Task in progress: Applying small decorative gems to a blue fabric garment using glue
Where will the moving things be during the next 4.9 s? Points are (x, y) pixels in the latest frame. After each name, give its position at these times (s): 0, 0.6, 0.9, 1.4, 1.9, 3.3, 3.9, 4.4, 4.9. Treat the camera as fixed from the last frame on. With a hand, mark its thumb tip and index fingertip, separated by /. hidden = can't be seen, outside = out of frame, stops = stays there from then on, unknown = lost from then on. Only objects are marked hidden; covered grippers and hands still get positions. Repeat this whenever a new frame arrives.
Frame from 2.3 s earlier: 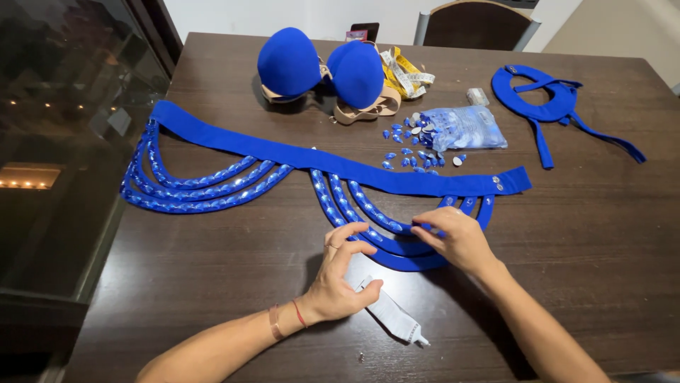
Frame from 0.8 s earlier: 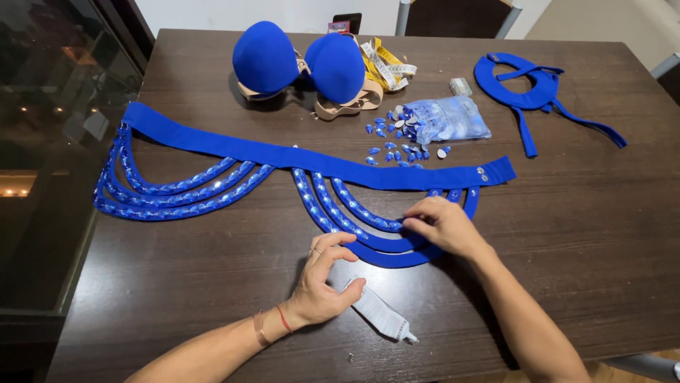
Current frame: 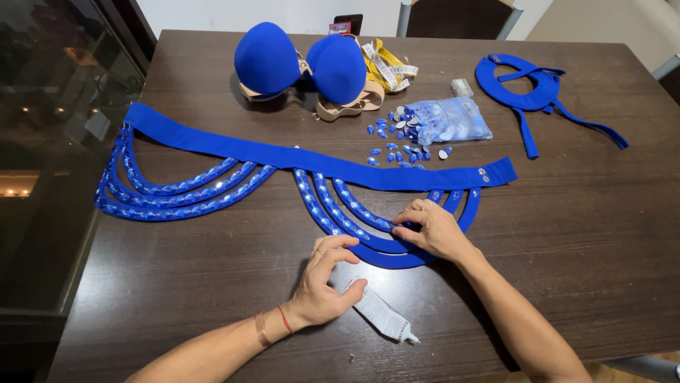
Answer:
white glue tube: (380, 314) (380, 314) (380, 314) (380, 314) (380, 314) (380, 314) (380, 314) (384, 315) (482, 241)
blue oval gem with silver back: hidden hidden hidden hidden hidden (374, 177) (379, 198) (371, 194) (399, 237)
left hand: (363, 280)/(354, 262) (385, 231)/(385, 218) (385, 224)/(383, 224) (385, 224)/(383, 223) (364, 186)/(365, 181) (373, 183)/(376, 178) (386, 206)/(384, 188) (372, 205)/(370, 189) (401, 247)/(401, 229)
right hand: (395, 232)/(394, 224) (403, 231)/(401, 221) (398, 231)/(398, 225) (398, 231)/(399, 225) (432, 187)/(430, 176) (380, 186)/(377, 177) (389, 221)/(399, 189) (382, 328)/(372, 297) (443, 240)/(449, 222)

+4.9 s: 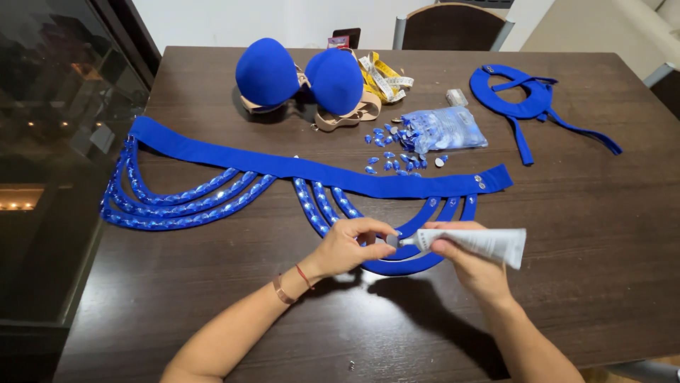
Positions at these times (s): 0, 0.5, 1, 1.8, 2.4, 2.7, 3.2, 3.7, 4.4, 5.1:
white glue tube: (470, 244) (459, 263) (457, 266) (459, 264) (460, 265) (468, 254) (405, 313) (389, 314) stops
blue oval gem with silver back: (391, 242) (396, 247) (397, 247) (396, 246) (394, 244) (393, 243) (380, 230) (403, 252) (406, 261) (405, 247)
left hand: (392, 251)/(393, 233) (397, 259)/(398, 241) (397, 257)/(398, 240) (397, 257)/(397, 241) (396, 254)/(395, 238) (393, 251)/(393, 235) (382, 239)/(382, 224) (405, 249)/(403, 240) (406, 266)/(407, 258) (404, 260)/(408, 243)
right hand: (434, 243)/(440, 226) (421, 256)/(429, 245) (419, 256)/(427, 249) (427, 249)/(431, 246) (424, 253)/(431, 247) (424, 243)/(431, 239) (414, 331)/(408, 306) (414, 258)/(407, 255) (409, 263)/(413, 269) (414, 250)/(415, 245)

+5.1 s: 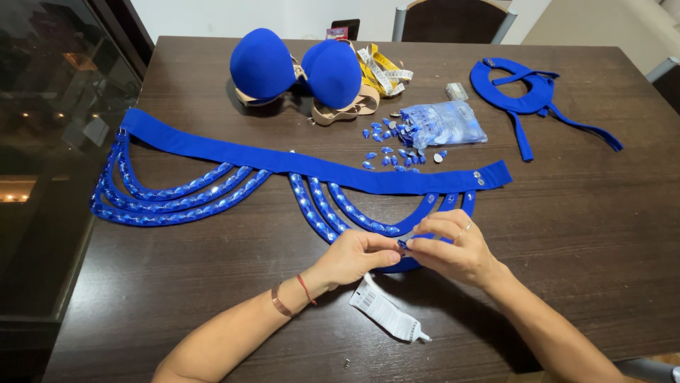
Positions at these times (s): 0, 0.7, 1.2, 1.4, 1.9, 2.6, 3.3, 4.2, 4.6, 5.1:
blue oval gem with silver back: (403, 245) (399, 245) (411, 220) (408, 225) stops
left hand: (401, 258)/(405, 240) (396, 249)/(398, 240) (392, 229)/(395, 214) (374, 227)/(378, 216) (376, 232)/(376, 226) (376, 231)/(375, 225) (376, 231)/(375, 226) (373, 222)/(366, 223) (374, 223)/(367, 223) (370, 217)/(363, 218)
right hand: (411, 249)/(413, 243) (408, 248)/(406, 237) (416, 222)/(417, 211) (411, 229)/(409, 219) (406, 232)/(402, 222) (406, 235)/(401, 223) (400, 228)/(402, 223) (400, 233)/(400, 226) (399, 234)/(399, 226) (429, 164)/(426, 155)

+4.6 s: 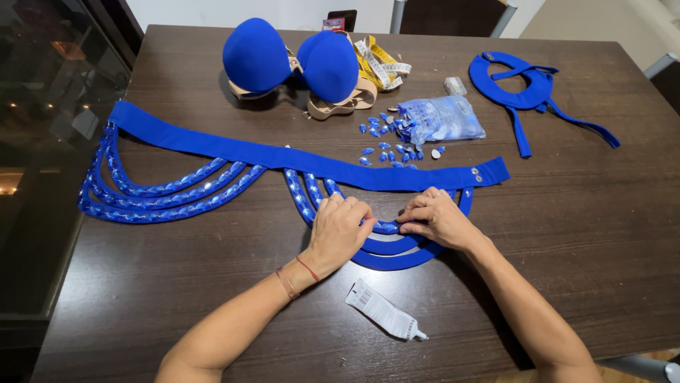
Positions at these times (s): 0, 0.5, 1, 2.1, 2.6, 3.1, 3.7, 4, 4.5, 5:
white glue tube: (384, 312) (384, 312) (384, 312) (395, 303) (475, 244) (467, 264) (467, 268) (469, 268) (471, 269) (482, 263)
blue oval gem with silver back: (436, 154) (434, 154) (387, 167) (360, 197) (396, 239) (399, 243) stops
left hand: (373, 219)/(366, 220) (368, 213)/(362, 214) (372, 198)/(372, 180) (362, 203)/(359, 192) (397, 249)/(397, 230) stops
right hand: (397, 230)/(397, 222) (428, 158)/(425, 150) (382, 178)/(390, 153) (393, 327)/(398, 312) (458, 239)/(450, 217) (448, 245)/(443, 233) (444, 247)/(439, 240) (446, 246)/(439, 238) (448, 246)/(440, 242) (457, 239)/(450, 231)

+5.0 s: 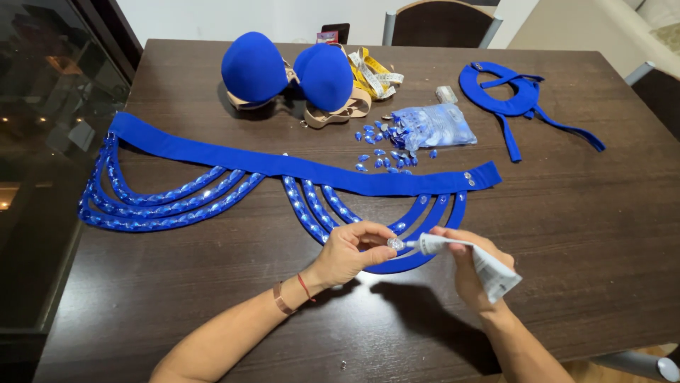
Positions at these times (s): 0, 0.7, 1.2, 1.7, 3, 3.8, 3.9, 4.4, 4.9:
white glue tube: (473, 261) (432, 271) (420, 305) stops
blue oval gem with silver back: (395, 244) (385, 233) (401, 254) (411, 270) (409, 222) stops
left hand: (394, 254)/(394, 234) (384, 243)/(383, 227) (398, 254)/(398, 253) (407, 272)/(403, 276) (405, 290)/(401, 293) (408, 294)/(400, 295) stops
right hand: (449, 239)/(442, 231) (426, 287)/(423, 250) (424, 276)/(427, 267) (421, 274)/(416, 276) (410, 225)/(406, 219) (409, 224)/(402, 217) stops

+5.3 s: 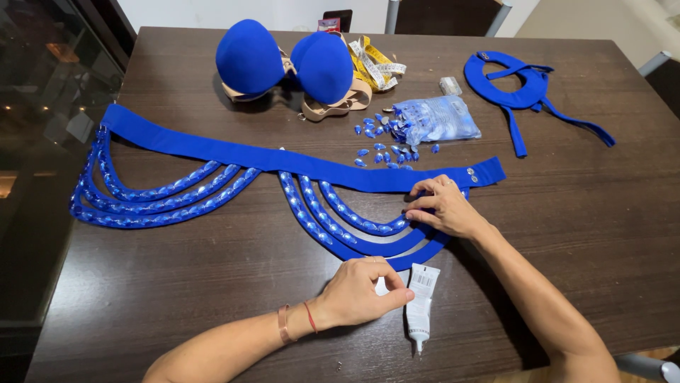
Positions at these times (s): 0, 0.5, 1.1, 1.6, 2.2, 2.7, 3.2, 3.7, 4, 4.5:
white glue tube: (421, 304) (421, 304) (421, 304) (421, 304) (421, 304) (421, 304) (421, 304) (421, 304) (422, 299) (490, 252)
left hand: (411, 293)/(400, 295) (409, 296)/(403, 294) (420, 329)/(382, 321) (418, 330)/(382, 323) (419, 332)/(383, 325) (420, 334)/(381, 325) (419, 329)/(378, 319) (366, 137)/(375, 131) (379, 114)/(383, 114) (388, 114)/(390, 121)
right hand: (409, 217)/(405, 211) (437, 191)/(438, 190) (415, 227)/(410, 218) (396, 229)/(391, 218) (387, 231)/(381, 225) (388, 230)/(382, 225) (422, 204)/(418, 189) (395, 305)/(430, 245) (414, 298)/(431, 240) (484, 251)/(473, 242)

